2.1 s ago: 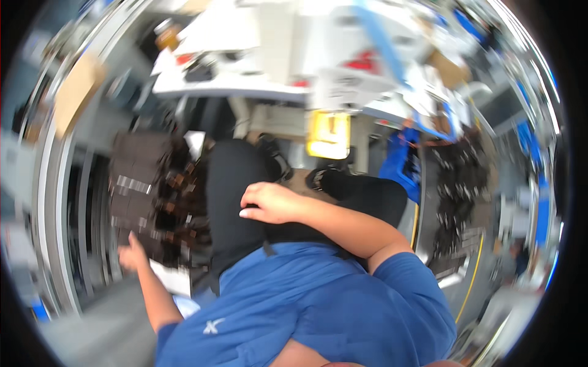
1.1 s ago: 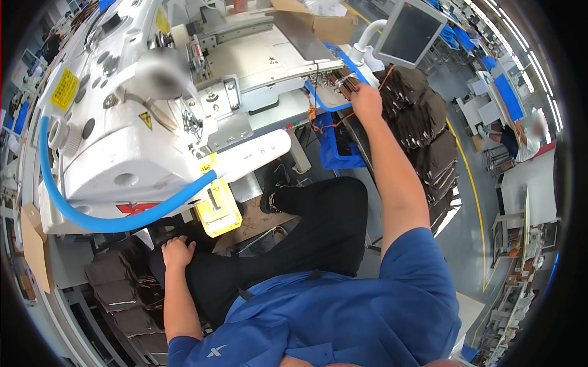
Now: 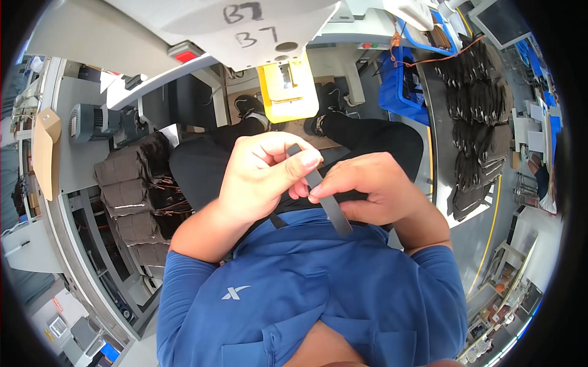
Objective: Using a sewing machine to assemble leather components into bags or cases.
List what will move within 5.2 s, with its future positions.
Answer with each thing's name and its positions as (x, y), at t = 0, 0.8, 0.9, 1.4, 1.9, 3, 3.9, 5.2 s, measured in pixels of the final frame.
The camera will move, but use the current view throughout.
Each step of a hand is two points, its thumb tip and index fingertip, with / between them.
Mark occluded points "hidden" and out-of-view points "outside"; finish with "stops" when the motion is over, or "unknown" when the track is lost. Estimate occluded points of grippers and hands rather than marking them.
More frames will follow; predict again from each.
small dark brown leather strip: (319, 190) (326, 180) (324, 179) (339, 198) (346, 213) (344, 132) hidden hidden
left hand: (310, 151)/(316, 158) (314, 193)/(317, 166) (313, 187)/(317, 170) (328, 235)/(332, 193) (326, 252)/(340, 205) (337, 205)/(331, 175) (284, 125)/(281, 82) (276, 134)/(260, 73)
right hand: (332, 213)/(315, 193) (318, 204)/(337, 189) (317, 201)/(336, 188) (338, 226)/(349, 226) (349, 229)/(352, 242) (350, 134)/(348, 120) (294, 57)/(288, 48) (317, 85)/(295, 64)

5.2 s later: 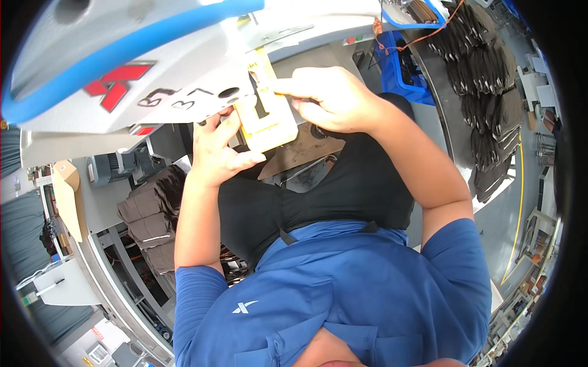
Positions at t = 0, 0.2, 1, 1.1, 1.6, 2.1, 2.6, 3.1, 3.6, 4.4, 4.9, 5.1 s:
left hand: (269, 159)/(243, 101) (270, 159)/(250, 105) (248, 178)/(221, 108) (241, 178)/(214, 103) (218, 181)/(187, 109) (243, 170)/(226, 133) (262, 171)/(249, 139) (255, 179)/(240, 156) (223, 168)/(216, 160) (221, 167)/(214, 160) (225, 160)/(222, 152) (228, 162)/(225, 155)
right hand: (300, 100)/(271, 85) (298, 102)/(270, 86) (286, 154)/(259, 143) (290, 165)/(264, 159) (302, 134)/(284, 118) (283, 125)/(247, 116) (393, 11)/(393, 9) (395, 1)/(396, 1) (241, 56)/(229, 41) (405, 89)/(406, 79) (489, 187)/(486, 195) (482, 185)/(479, 192)

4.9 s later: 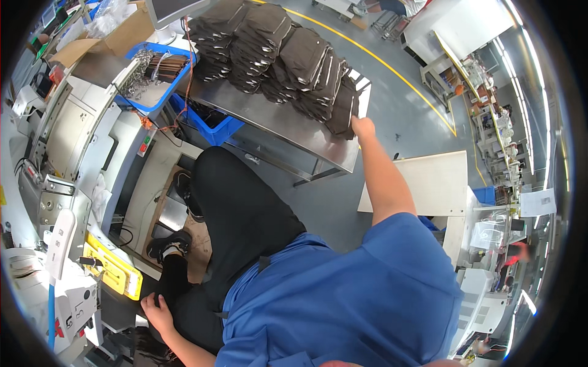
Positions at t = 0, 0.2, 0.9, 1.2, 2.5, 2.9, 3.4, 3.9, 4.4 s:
dark brown zippered pouch: (344, 110) (341, 107) (400, 114) (308, 196) (185, 245) (180, 272) (189, 297) (188, 287) (173, 280)
left hand: (158, 298)/(151, 295) (161, 298)/(155, 295) (211, 281)/(203, 265) (227, 284)/(218, 259) (204, 288)/(177, 243) (195, 311)/(197, 261) (180, 326)/(197, 262) (200, 316)/(178, 258) (185, 316)/(174, 255)
right hand: (353, 115)/(358, 122) (347, 121)/(351, 127) (404, 82)/(405, 82) (308, 141)/(297, 136) (134, 278)/(136, 267) (123, 267)/(128, 256) (227, 310)/(158, 253) (202, 298)/(177, 250) (152, 229)/(155, 243)

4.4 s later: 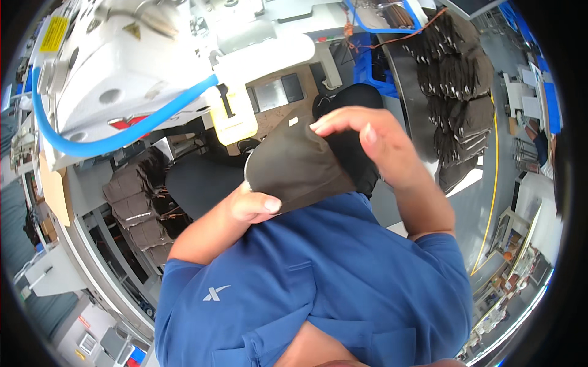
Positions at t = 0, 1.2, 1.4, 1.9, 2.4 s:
dark brown zippered pouch: (296, 165) (315, 195) (324, 204) (302, 173) (271, 193)
left hand: (270, 197)/(300, 143) (264, 255)/(320, 220) (269, 259)/(316, 231) (280, 196)/(284, 182) (262, 186)/(246, 182)
right hand: (360, 134)/(323, 132) (250, 186)/(282, 163) (280, 206)/(303, 175) (296, 164)/(301, 142) (273, 181)/(278, 157)

